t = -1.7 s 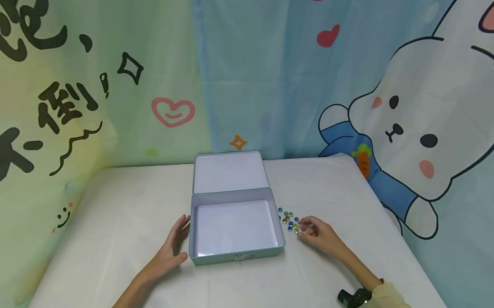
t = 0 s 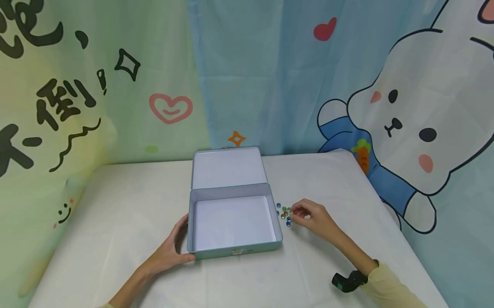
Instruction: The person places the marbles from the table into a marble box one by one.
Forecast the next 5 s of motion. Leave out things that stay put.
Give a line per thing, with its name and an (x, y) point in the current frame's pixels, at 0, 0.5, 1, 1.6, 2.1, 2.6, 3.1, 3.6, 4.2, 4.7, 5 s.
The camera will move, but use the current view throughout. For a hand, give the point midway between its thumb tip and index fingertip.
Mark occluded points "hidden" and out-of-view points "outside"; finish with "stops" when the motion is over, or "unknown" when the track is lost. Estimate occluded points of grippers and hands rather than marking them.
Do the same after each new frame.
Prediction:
clear glass marble: (289, 217) (266, 204) (221, 199) hidden hidden hidden (206, 214) stops
right hand: (295, 213) (271, 204) (229, 201) (207, 212) (207, 212) (207, 212) (209, 209) (230, 201) (301, 219) stops

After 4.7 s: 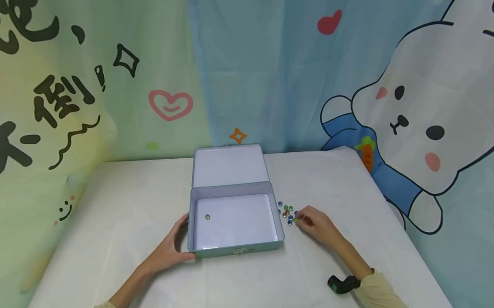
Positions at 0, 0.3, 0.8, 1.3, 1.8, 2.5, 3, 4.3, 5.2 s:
yellow-green glass marble: (296, 220) (295, 220) (296, 220) (297, 217) (294, 209) (263, 202) (230, 198) hidden (207, 212)
right hand: (301, 219) (299, 219) (299, 219) (303, 217) (298, 207) (271, 201) (241, 197) (215, 212) (262, 177)

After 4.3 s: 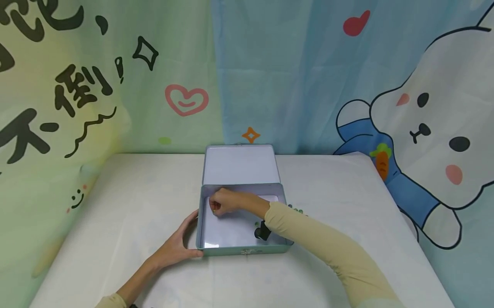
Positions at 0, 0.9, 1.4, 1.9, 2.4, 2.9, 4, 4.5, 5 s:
blue glass marble: (306, 216) (306, 216) (306, 216) (306, 216) (306, 216) (307, 216) (307, 218) (301, 196) (279, 183)
right hand: (223, 210) (274, 179) (310, 206) (310, 217) (311, 217) (311, 217) (311, 215) (305, 197) (283, 184)

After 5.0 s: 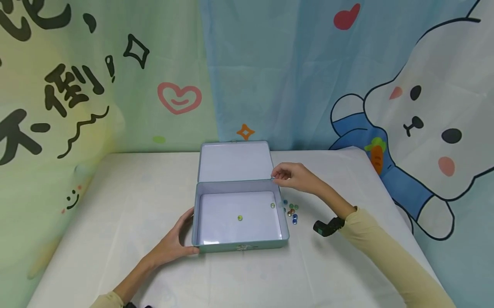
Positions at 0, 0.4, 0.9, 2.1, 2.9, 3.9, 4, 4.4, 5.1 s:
blue glass marble: (273, 179) (239, 182) (210, 198) (208, 211) (230, 215) stops
right hand: (278, 179) (248, 183) (220, 199) (215, 210) (251, 190) (303, 223) (302, 222) (299, 222) (297, 220)

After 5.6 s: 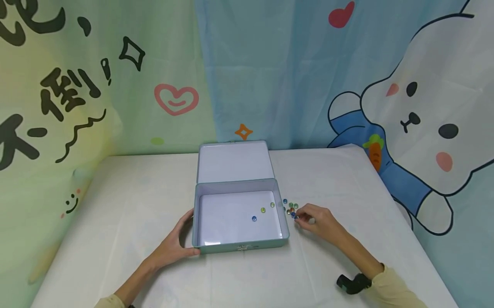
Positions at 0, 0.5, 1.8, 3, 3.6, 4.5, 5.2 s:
blue glass marble: (296, 216) (295, 199) (211, 202) (209, 208) (239, 221) stops
right hand: (301, 218) (300, 201) (221, 204) (218, 205) (243, 187) (301, 212) (297, 214)

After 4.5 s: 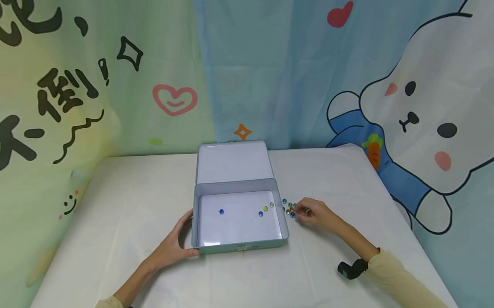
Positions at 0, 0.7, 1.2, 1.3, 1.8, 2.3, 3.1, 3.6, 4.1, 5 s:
blue glass marble: (293, 215) (292, 214) (293, 213) (294, 212) (294, 205) (284, 197) (236, 188) (214, 196) (209, 205) (208, 209)
right hand: (301, 212) (296, 214) (297, 213) (298, 213) (300, 206) (290, 197) (244, 189) (222, 197) (217, 205) (215, 208)

